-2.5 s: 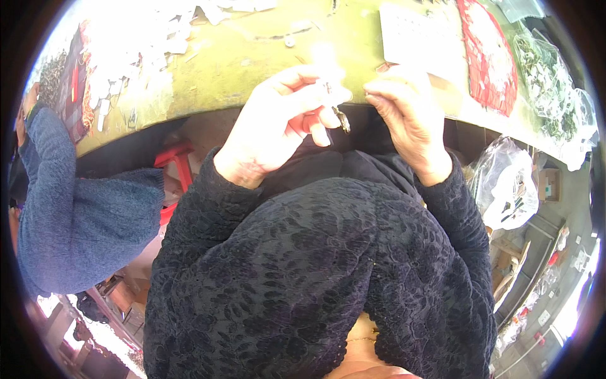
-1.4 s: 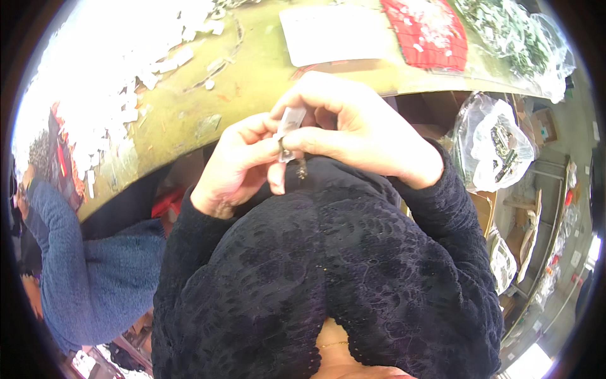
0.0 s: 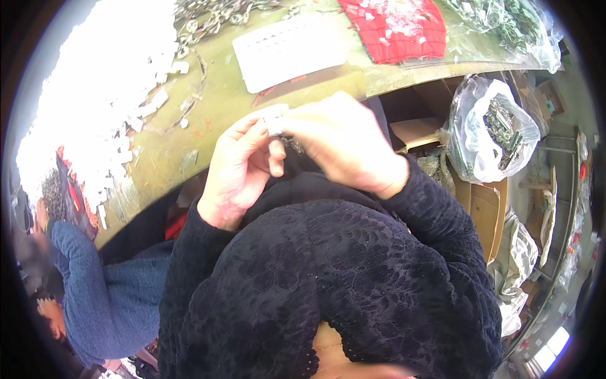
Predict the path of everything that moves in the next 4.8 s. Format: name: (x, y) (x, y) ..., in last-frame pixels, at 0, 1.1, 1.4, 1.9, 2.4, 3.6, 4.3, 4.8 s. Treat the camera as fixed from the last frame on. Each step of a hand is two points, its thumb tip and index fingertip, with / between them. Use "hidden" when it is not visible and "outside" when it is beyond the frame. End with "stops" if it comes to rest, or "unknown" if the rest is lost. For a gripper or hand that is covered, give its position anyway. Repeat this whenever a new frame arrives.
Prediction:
white LED battery case with coiled wire: (276, 124) (280, 129) (278, 138) (283, 140) (296, 140) (295, 143) (296, 135) hidden
left hand: (260, 121)/(280, 106) (262, 120)/(288, 115) (262, 130)/(286, 123) (270, 132)/(289, 126) (277, 130)/(304, 130) (276, 131)/(302, 135) (289, 129)/(303, 126) (178, 64)/(176, 55)
right hand: (311, 123)/(299, 109) (294, 119)/(295, 111) (296, 131)/(295, 123) (301, 133)/(301, 127) (321, 128)/(320, 121) (319, 136)/(318, 130) (307, 150)/(303, 130) outside

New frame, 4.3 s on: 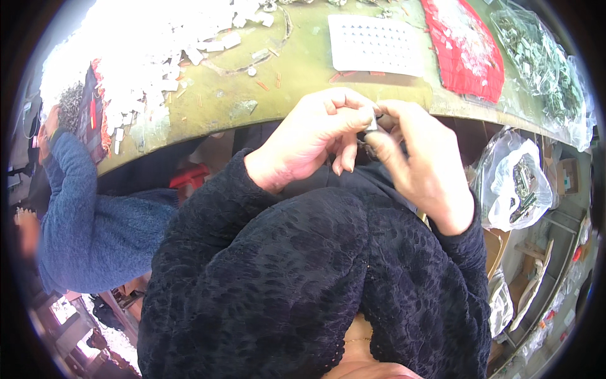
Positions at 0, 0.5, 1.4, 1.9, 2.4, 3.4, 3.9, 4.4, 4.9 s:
small white plastic battery case: hidden hidden (287, 48) (289, 63) (310, 48) (318, 98) (318, 96) (319, 94) (329, 105)
small white plastic lid: hidden hidden (269, 29) (282, 33) hidden hidden hidden hidden (307, 89)
coiled LED wire with circuit board: hidden hidden hidden outside (373, 64) (358, 94) (332, 92) (333, 99) (333, 100)
left hand: (368, 112)/(377, 115) (261, 16)/(261, 7) (272, 30)/(288, 37) (291, 33)/(306, 41) (346, 54)/(345, 54) (317, 66)/(334, 81) (320, 71)/(349, 55) (325, 102)/(335, 84) (330, 110)/(335, 91)

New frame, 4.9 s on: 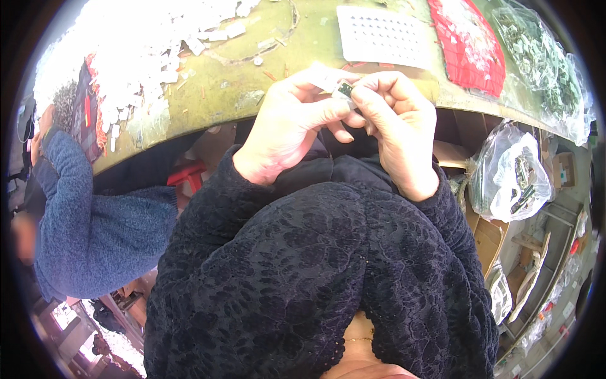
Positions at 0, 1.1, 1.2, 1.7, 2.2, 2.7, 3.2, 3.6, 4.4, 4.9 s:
small white plastic battery case: (343, 95) (330, 85) (335, 84) (340, 92) (339, 85) (339, 80) (336, 75) (332, 76) (343, 99) (331, 77)
small white plastic lid: (320, 78) hidden hidden hidden (314, 63) (317, 59) (321, 50) hidden hidden (322, 51)
coiled LED wire with circuit board: (347, 90) (339, 93) (342, 93) (351, 99) (362, 117) (358, 113) (351, 110) (350, 109) (348, 129) (344, 106)
left hand: (345, 100)/(348, 81) (330, 83)/(335, 76) (331, 80)/(336, 74) (336, 87)/(340, 78) (328, 80)/(342, 72) (329, 73)/(345, 65) (328, 71)/(343, 61) (327, 71)/(343, 66) (339, 91)/(353, 87) (324, 71)/(338, 67)
right hand: (360, 92)/(357, 89) (344, 102)/(343, 83) (348, 102)/(351, 88) (351, 100)/(355, 99) (397, 56)/(396, 46) (385, 41)/(385, 31) (383, 46)/(386, 36) (353, 73)/(349, 58) (356, 88)/(360, 83) (377, 43)/(377, 33)

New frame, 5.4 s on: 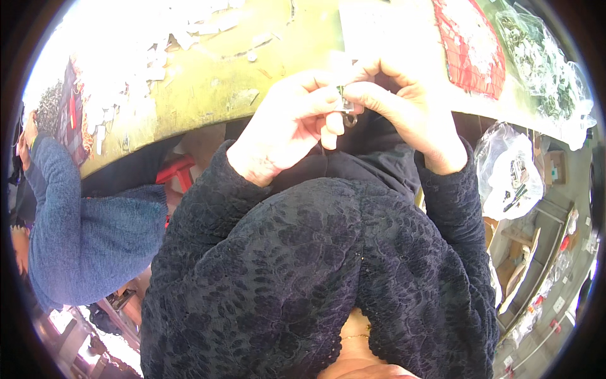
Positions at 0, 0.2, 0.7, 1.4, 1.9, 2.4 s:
small white plastic battery case: (343, 98) (339, 116) (357, 134) (358, 96) (365, 100) (374, 112)
small white plastic lid: (341, 66) (349, 75) (372, 103) (358, 93) (366, 97) (375, 110)
coiled LED wire with circuit board: (349, 118) (348, 138) (354, 137) (360, 136) (370, 135) (378, 134)
left hand: (334, 92)/(351, 81) (339, 118)/(351, 98) (346, 134)/(357, 118) (351, 103)/(354, 84) (354, 97)/(368, 88) (370, 104)/(381, 102)
right hand: (349, 89)/(350, 81) (351, 106)/(355, 94) (371, 111)/(366, 97) (378, 120)/(377, 91) (387, 131)/(395, 108) (480, 112)/(491, 108)

